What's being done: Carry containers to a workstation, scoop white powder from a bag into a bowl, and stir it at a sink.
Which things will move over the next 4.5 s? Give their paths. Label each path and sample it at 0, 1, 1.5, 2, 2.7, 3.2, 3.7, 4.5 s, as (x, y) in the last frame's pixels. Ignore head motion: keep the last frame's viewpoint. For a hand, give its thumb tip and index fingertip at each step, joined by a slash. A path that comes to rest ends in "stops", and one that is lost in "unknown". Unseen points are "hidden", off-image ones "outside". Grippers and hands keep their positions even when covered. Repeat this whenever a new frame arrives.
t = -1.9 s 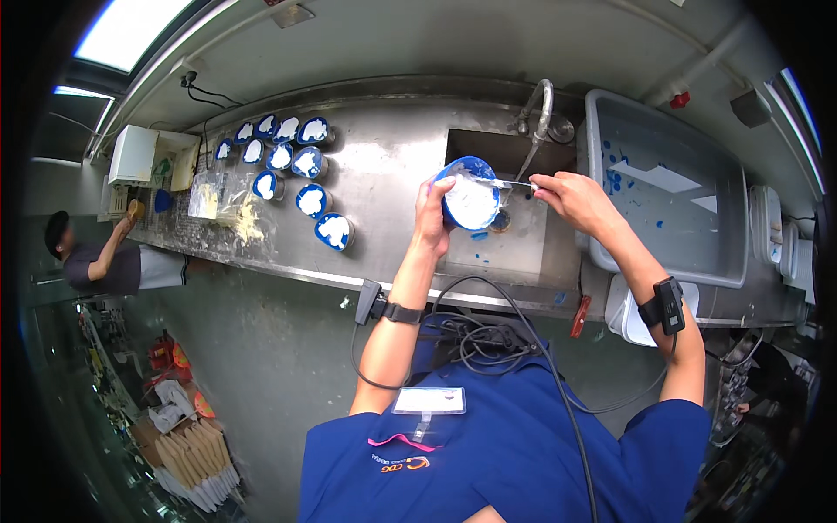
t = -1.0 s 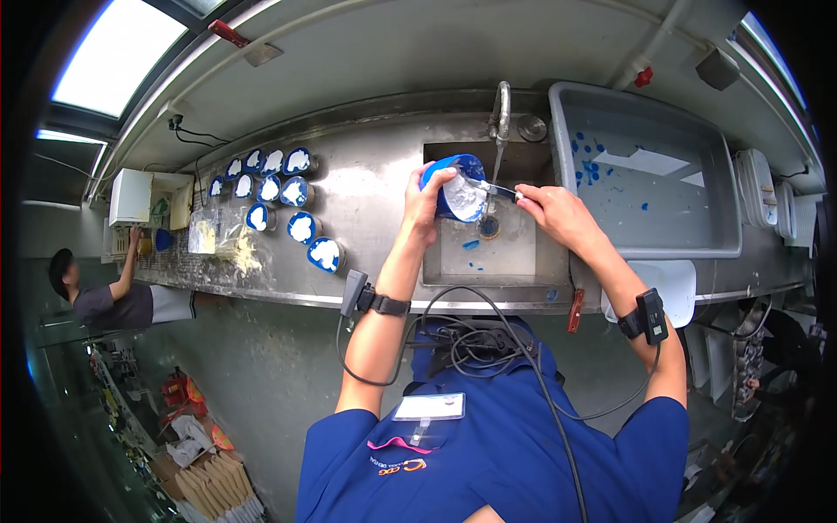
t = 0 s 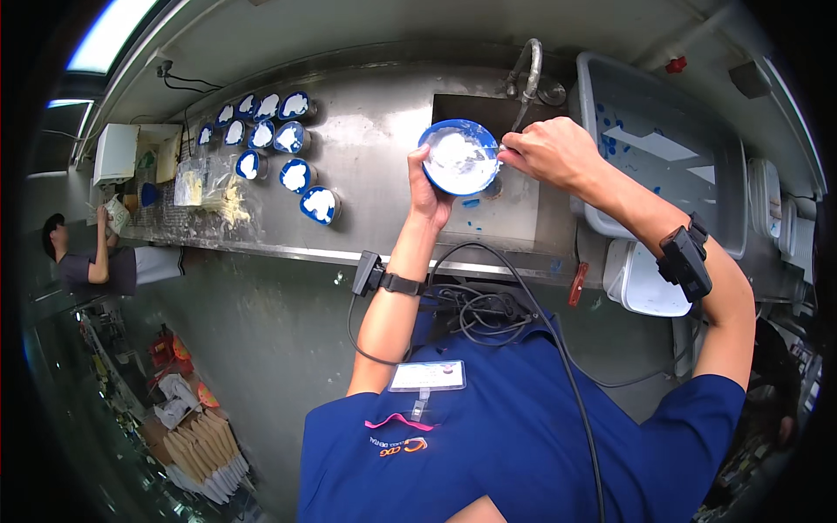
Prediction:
blue mixing bowl with white paste: (459, 157) (449, 152) (456, 172) (461, 171) (451, 170) (471, 177) (456, 156) (449, 163)
metal mixing spatula: (498, 154) (485, 136) (473, 144) (493, 159) (481, 183) (489, 134) (496, 150) (484, 164)
left hand: (425, 146)/(451, 136) (409, 147)/(439, 134) (414, 160)/(451, 146) (422, 158)/(457, 149) (418, 165)/(443, 150) (442, 168)/(457, 154) (416, 157)/(443, 141) (413, 161)/(442, 146)
right hand: (502, 155)/(520, 148) (494, 150)/(509, 136) (493, 142)/(494, 121) (509, 164)/(512, 146) (498, 182)/(507, 182) (506, 140)/(509, 127) (505, 160)/(520, 153) (494, 171)/(510, 169)

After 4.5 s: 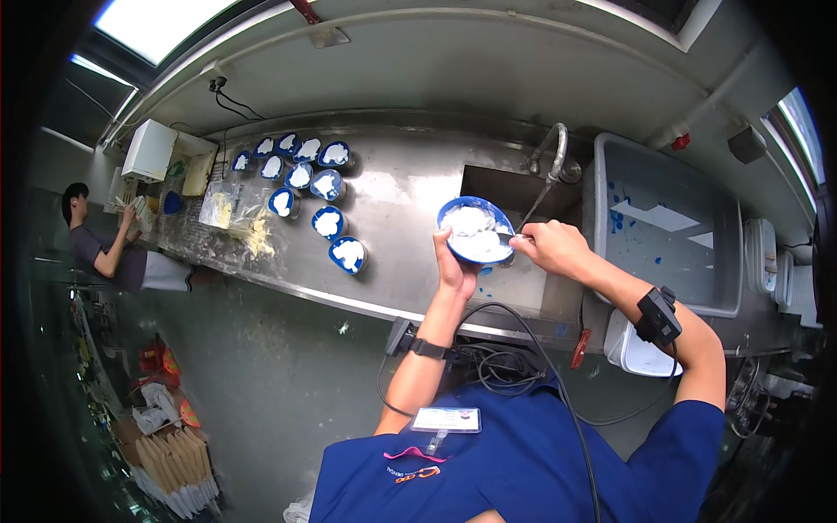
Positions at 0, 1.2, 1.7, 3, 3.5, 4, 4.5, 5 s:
blue mixing bowl with white paste: (476, 231) (460, 235) (467, 239) (468, 229) (481, 243) (468, 222) (481, 243) (460, 226)
metal mixing spatula: (507, 235) (496, 256) (504, 208) (498, 256) (503, 200) (499, 227) (516, 218) (491, 253)
left hand: (446, 227)/(470, 216) (424, 231)/(451, 218) (431, 233)/(458, 219) (437, 227)/(456, 214) (449, 224)/(474, 218) (437, 220)/(455, 208) (454, 230)/(478, 222) (426, 223)/(449, 210)
right hand: (516, 242)/(529, 241) (510, 256)/(514, 272) (526, 215)/(535, 209) (512, 253)/(516, 264) (526, 209)/(526, 198) (506, 233)/(515, 242) (534, 224)/(538, 214) (505, 260)/(503, 267)

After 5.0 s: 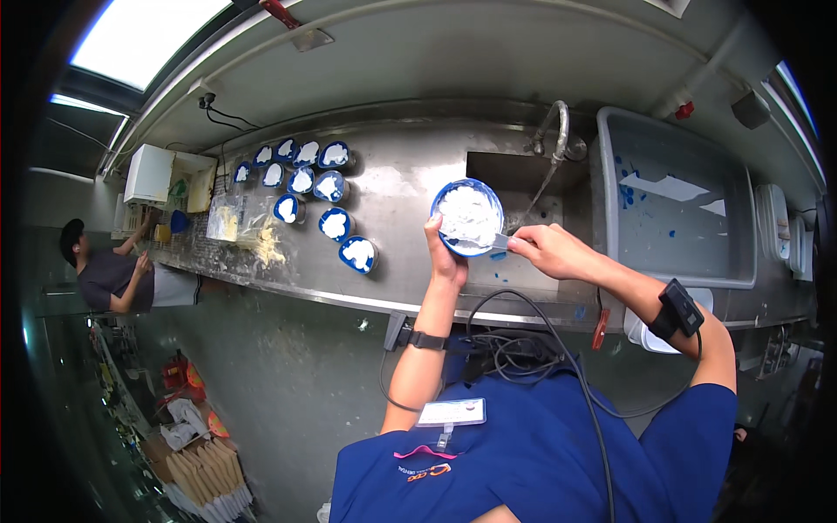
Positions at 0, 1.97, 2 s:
blue mixing bowl with white paste: (467, 217) (606, 236) (609, 238)
metal mixing spatula: (501, 242) (647, 245) (651, 247)
left hand: (432, 217)/(455, 201) (506, 166)/(509, 162) (511, 166)/(516, 163)
right hand: (516, 248)/(515, 256) (628, 260)/(613, 242) (631, 263)/(617, 247)

